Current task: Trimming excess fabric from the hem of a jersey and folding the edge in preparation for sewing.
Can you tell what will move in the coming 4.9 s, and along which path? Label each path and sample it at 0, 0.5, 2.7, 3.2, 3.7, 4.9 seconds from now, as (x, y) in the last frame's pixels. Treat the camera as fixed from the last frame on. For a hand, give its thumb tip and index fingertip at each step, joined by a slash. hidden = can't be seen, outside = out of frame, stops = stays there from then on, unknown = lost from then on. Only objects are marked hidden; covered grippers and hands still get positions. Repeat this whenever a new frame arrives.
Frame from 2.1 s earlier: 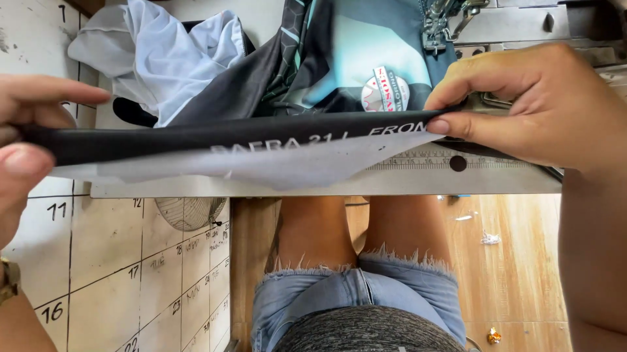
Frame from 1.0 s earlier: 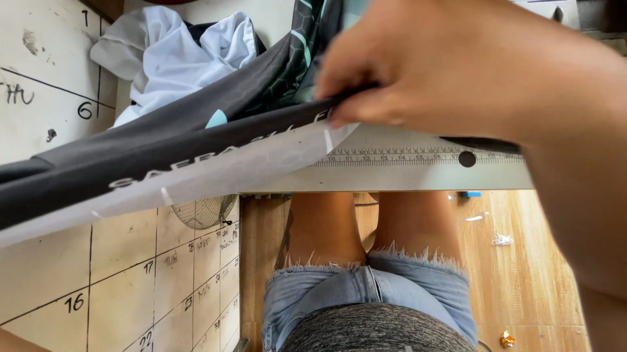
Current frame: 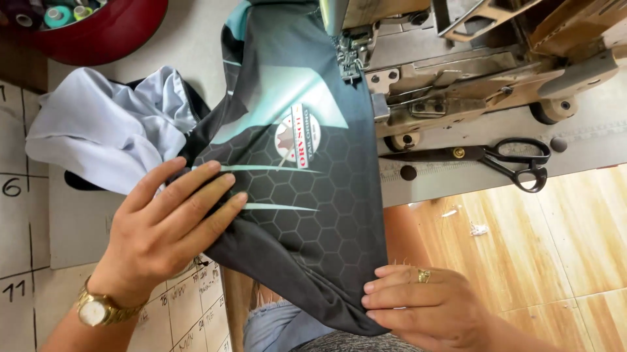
black and teal jersey with white inside: (260, 152) (262, 131) (209, 136) (213, 130) (201, 138) (257, 148)
left hand: (223, 204)/(246, 196) (224, 176)/(240, 175) unknown
right hand: (386, 325)/(374, 321) (378, 287)/(367, 283) (309, 138)/(301, 120) (331, 128)/(303, 111) (331, 132)/(311, 119) (394, 304)/(378, 298)

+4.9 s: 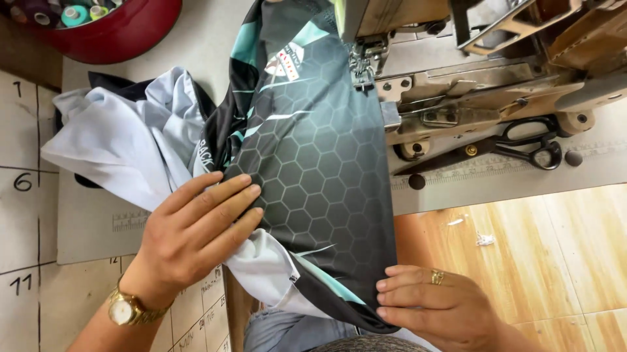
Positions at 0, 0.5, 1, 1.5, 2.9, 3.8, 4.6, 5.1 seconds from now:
black and teal jersey with white inside: (260, 156) (268, 145) (270, 126) (262, 121) (225, 155) (214, 167) (208, 173) (203, 180)
left hand: (256, 217)/(256, 218) (262, 197)/(264, 196) (240, 124)/(249, 128) (208, 169)/(213, 152) (252, 249)/(255, 252) (274, 268)/(266, 254) (251, 262)/(250, 267) (249, 273)/(249, 263)
right hand: (396, 322)/(379, 315) (399, 297)/(383, 289) (388, 227)/(373, 221) (385, 170)/(373, 171) (318, 231)/(315, 207) (247, 256)/(251, 254) (228, 266)/(229, 264) (255, 275)/(247, 275)

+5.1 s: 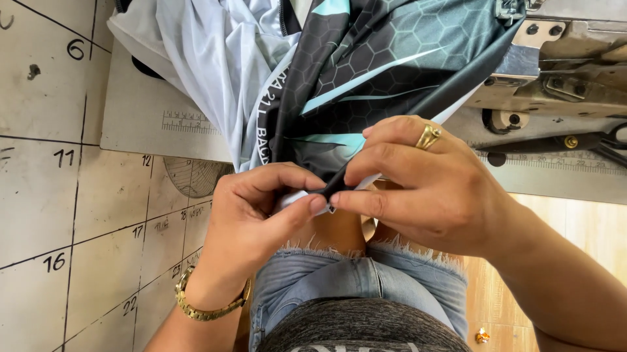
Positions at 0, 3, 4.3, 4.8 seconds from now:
black and teal jersey with white inside: (309, 78) (329, 28) (385, 62) (402, 36)
left hand: (322, 200)/(322, 190) outside (363, 107)/(362, 111) (355, 11)/(362, 21)

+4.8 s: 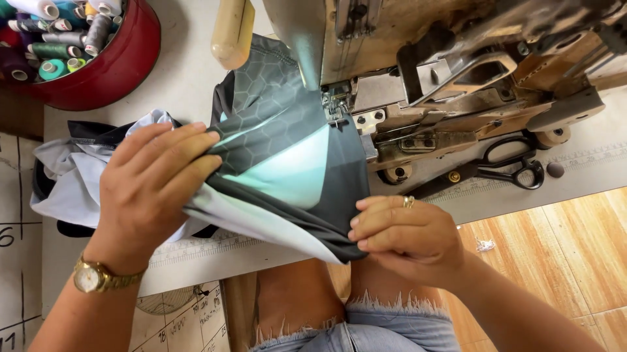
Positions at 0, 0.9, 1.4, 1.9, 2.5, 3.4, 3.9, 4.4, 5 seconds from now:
black and teal jersey with white inside: (250, 166) (203, 194) (186, 182) (179, 178) (196, 164) (158, 200) (145, 205) (48, 289) (232, 218)
left hand: (202, 165)/(219, 162) (43, 250)/(2, 245) unknown
right hand: (362, 249)/(363, 253) (351, 205)/(342, 191) (345, 194)/(331, 175) (334, 187)/(321, 168) (341, 192)/(328, 186) (322, 182)/(308, 159) (313, 196)/(294, 173) (133, 248)/(101, 251) outside

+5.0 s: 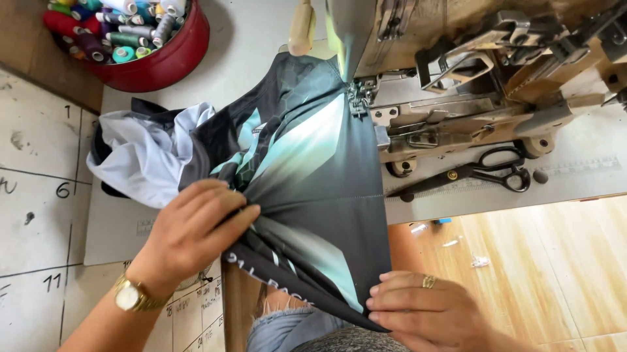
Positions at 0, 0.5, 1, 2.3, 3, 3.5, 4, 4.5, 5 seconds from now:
black and teal jersey with white inside: (269, 176) (273, 170) (273, 151) (270, 144) (224, 155) (216, 159) (171, 178) (183, 163) (264, 184)
left hand: (247, 213)/(253, 206) (248, 210)/(257, 209) (238, 154)/(247, 150) (195, 187)/(193, 165) (87, 196)/(71, 145) (47, 186)/(51, 179) outside (245, 237)/(223, 179) (230, 231)/(234, 232)
right hand: (383, 330)/(371, 320) (375, 298)/(367, 294) (370, 244)/(362, 243) (367, 184)/(363, 181) (371, 162)/(367, 153) (365, 158)/(360, 147) (293, 169)/(284, 157) (198, 255)/(182, 264) outside/(373, 351)

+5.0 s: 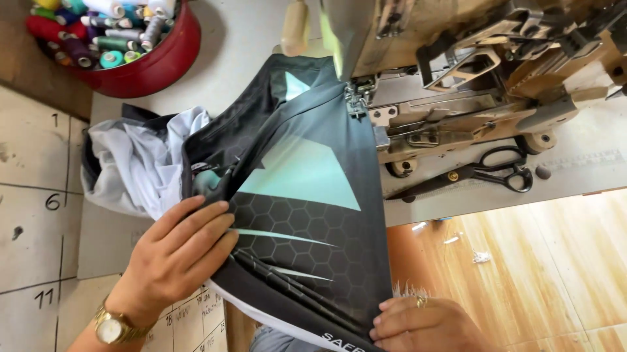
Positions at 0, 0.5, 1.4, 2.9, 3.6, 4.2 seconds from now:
black and teal jersey with white inside: (265, 186) (276, 172) (266, 142) (226, 181) (194, 194) (264, 198)
left hand: (231, 235)/(236, 236) (234, 201)/(241, 203) (193, 138)/(210, 130) (113, 245)/(89, 241) (32, 305)/(22, 288) (227, 191)/(233, 189)
right hand: outside (384, 304)/(378, 298) (367, 190)/(362, 188) (353, 166)/(345, 155) (273, 200)/(260, 184) outside/(350, 349)

